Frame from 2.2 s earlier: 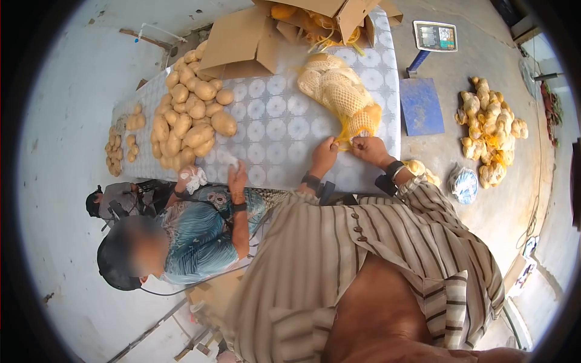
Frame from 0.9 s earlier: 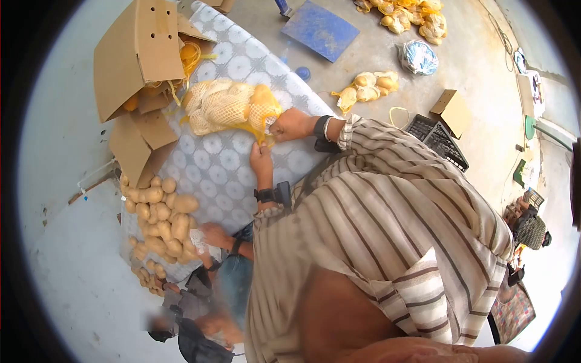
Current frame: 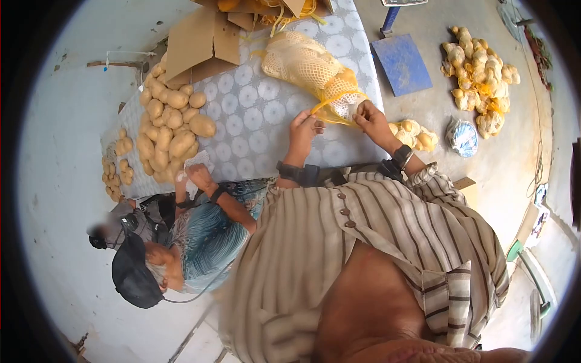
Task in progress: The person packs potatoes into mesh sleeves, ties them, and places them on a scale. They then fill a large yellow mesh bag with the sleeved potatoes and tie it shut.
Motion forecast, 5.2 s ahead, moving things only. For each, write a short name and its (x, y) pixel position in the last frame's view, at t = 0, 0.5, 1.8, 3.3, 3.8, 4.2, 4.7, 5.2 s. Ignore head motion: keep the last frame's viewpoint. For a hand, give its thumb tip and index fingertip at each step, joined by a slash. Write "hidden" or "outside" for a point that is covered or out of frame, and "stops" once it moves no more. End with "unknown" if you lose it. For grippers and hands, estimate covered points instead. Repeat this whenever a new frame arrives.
yellow mesh bag of potatoes: (310, 69) (308, 68) (306, 84) (309, 83) (308, 82) (307, 84) (307, 87) (311, 90)
potato in white foam sleeve: hidden hidden (189, 171) (189, 171) (189, 171) (189, 171) (189, 171) (238, 130)
left hand: (313, 116)/(317, 112) (330, 120)/(331, 115) (326, 141)/(328, 141) (326, 140)/(329, 135) (325, 139)/(328, 134) (325, 137)/(328, 134) (252, 142)/(235, 134) (257, 129)/(231, 117)
right hand: (355, 119)/(359, 119) (357, 100)/(359, 88) (335, 147)/(343, 146) (337, 141)/(347, 142) (336, 142)/(346, 143) (335, 140)/(344, 141) (336, 141)/(344, 142) (355, 143)/(356, 140)

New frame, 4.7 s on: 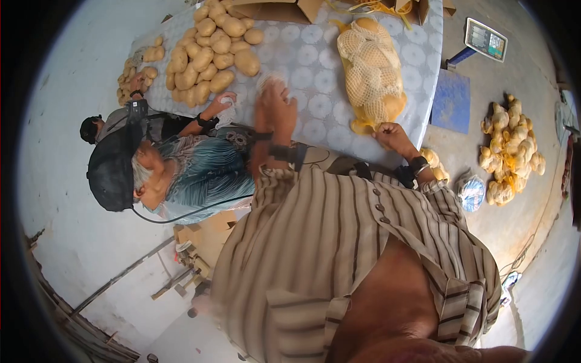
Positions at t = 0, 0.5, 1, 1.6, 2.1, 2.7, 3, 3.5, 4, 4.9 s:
yellow mesh bag of potatoes: (371, 74) (375, 78) (378, 74) (382, 73) (390, 71) (386, 64) (388, 63) (393, 75) (386, 78) (392, 82)
potato in white foam sleeve: (271, 86) (296, 73) (336, 98) (405, 136) (403, 129) (393, 108) (401, 113) (398, 114) (394, 130) (405, 139)
left hand: (296, 96)/(283, 81) (303, 88)/(283, 65) (326, 103)/(337, 97) (395, 156)/(401, 116) (400, 148)/(395, 104) (390, 125)/(378, 92) (393, 131)/(386, 94) (395, 131)/(388, 94) (373, 130)/(375, 114) (399, 139)/(396, 135)
right hand: (374, 134)/(381, 139) (392, 145)/(393, 143) (411, 124)/(408, 123) (422, 123)/(417, 117) (420, 116)/(416, 113) (406, 129)/(407, 124) (430, 112)/(424, 110) (395, 142)/(388, 138) (397, 148)/(390, 142) (411, 136)/(409, 127)

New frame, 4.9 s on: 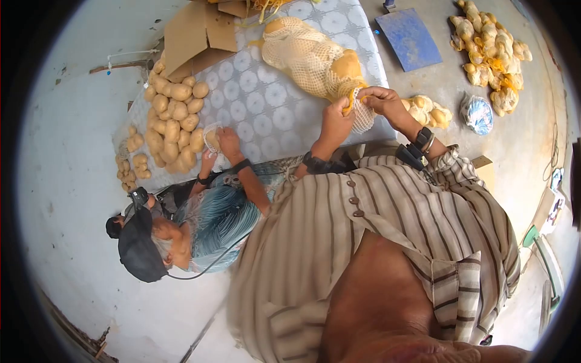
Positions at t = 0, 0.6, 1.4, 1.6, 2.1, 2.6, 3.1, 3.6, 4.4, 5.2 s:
yellow mesh bag of potatoes: (316, 64) (308, 59) (294, 63) (298, 59) (327, 62) (331, 72) (401, 77) (543, 149) (535, 55) (485, 3)
potato in white foam sleeve: (357, 107) (347, 113) (326, 112) (321, 99) (345, 104) (352, 114) (414, 103) (544, 150) (535, 55) (488, 8)
left hand: (355, 110)/(349, 108) (341, 105)/(334, 107) (310, 103)/(309, 113) (288, 91)/(287, 99) (307, 74)/(300, 85) (335, 82)/(323, 89) (387, 60)/(375, 68) (538, 101)/(529, 103) (526, 40)/(524, 39) (475, 6)/(477, 10)
right hand: (365, 100)/(358, 93) (345, 96)/(339, 93) (330, 87)/(326, 84) (350, 74)/(343, 65) (360, 95)/(362, 93) (366, 119)/(368, 114) (434, 118)/(436, 110) (557, 156)/(557, 151) (550, 75)/(550, 74) (505, 14)/(506, 12)

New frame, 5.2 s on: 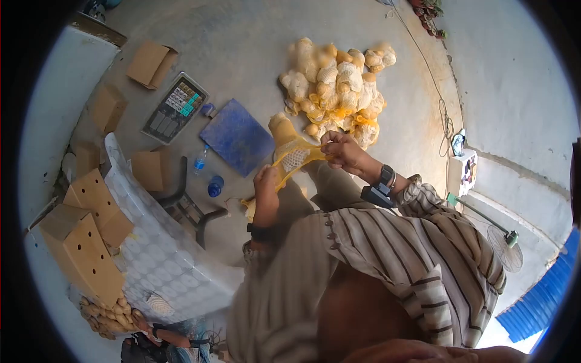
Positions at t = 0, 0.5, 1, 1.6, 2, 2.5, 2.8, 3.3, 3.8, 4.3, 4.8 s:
yellow mesh bag of potatoes: (290, 147) (293, 153) (286, 143) (230, 141) (242, 139) (253, 144) (248, 142) (262, 142) (264, 141) (261, 140) (257, 135)
potato in white foam sleeve: (294, 158) (299, 163) (288, 147) (246, 146) (262, 151) (260, 152) (262, 155) (267, 154) (272, 154) stops
left hand: (273, 167)/(277, 170) (295, 190)/(288, 184) (286, 164)/(278, 163) (251, 162)/(255, 166) (267, 162)/(270, 164) (260, 161)/(261, 161) (264, 163)/(266, 164) (278, 154)/(277, 152) (284, 151)/(284, 151) (245, 144)/(244, 145) (232, 130)/(233, 129)
right hand: (325, 149)/(326, 145) (317, 149)/(316, 144) (299, 130)/(297, 125) (267, 131)/(266, 127) (275, 143)/(275, 141) (272, 143)/(271, 140) (270, 145)/(270, 143) (284, 156)/(275, 151) (283, 153)/(279, 155) stops

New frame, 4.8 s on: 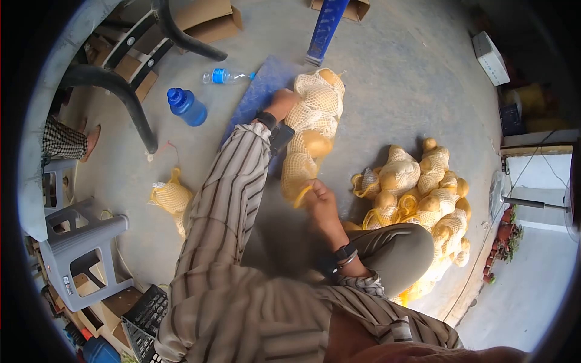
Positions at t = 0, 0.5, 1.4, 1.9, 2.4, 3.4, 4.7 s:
yellow mesh bag of potatoes: (313, 132) (307, 131) (294, 135) (298, 134) (304, 137) (300, 130) (316, 154)
potato in white foam sleeve: (299, 174) (298, 175) (292, 165) (294, 164) (292, 170) stops
left hand: (299, 94)/(298, 99) (273, 85)/(273, 87) (278, 110)/(280, 107) (298, 214)/(290, 194) (316, 185)/(300, 184) (327, 186)/(309, 190) (183, 118)/(163, 148)
right hand: (305, 191)/(300, 187) (302, 189)/(297, 186) (305, 191)/(301, 187) (311, 192)/(312, 176) (338, 186)/(332, 188) (325, 188)/(321, 193) (327, 201)/(322, 202)

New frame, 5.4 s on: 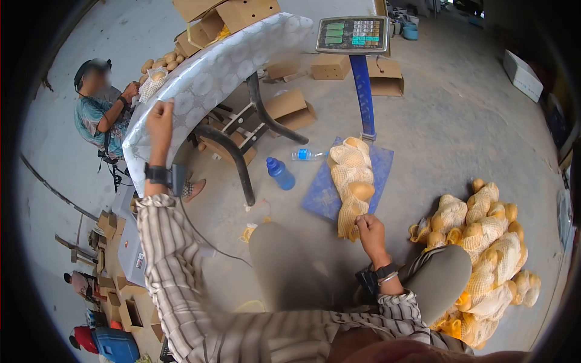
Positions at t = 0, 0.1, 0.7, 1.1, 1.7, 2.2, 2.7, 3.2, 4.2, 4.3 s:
yellow mesh bag of potatoes: (352, 183) (352, 183) (349, 181) (342, 184) (338, 182) (338, 183) (340, 180) stops
left hand: (173, 100)/(170, 113) (157, 96)/(152, 104) (135, 107)/(127, 113) (131, 112)/(133, 107) (130, 118)/(129, 111) (134, 122)/(131, 116) (137, 109)/(132, 103) (137, 115)/(134, 111) stops
right hand: (359, 218)/(359, 222) (359, 218)/(358, 223) (353, 221)/(353, 225) (349, 225)/(351, 230) (344, 227)/(345, 233) stops

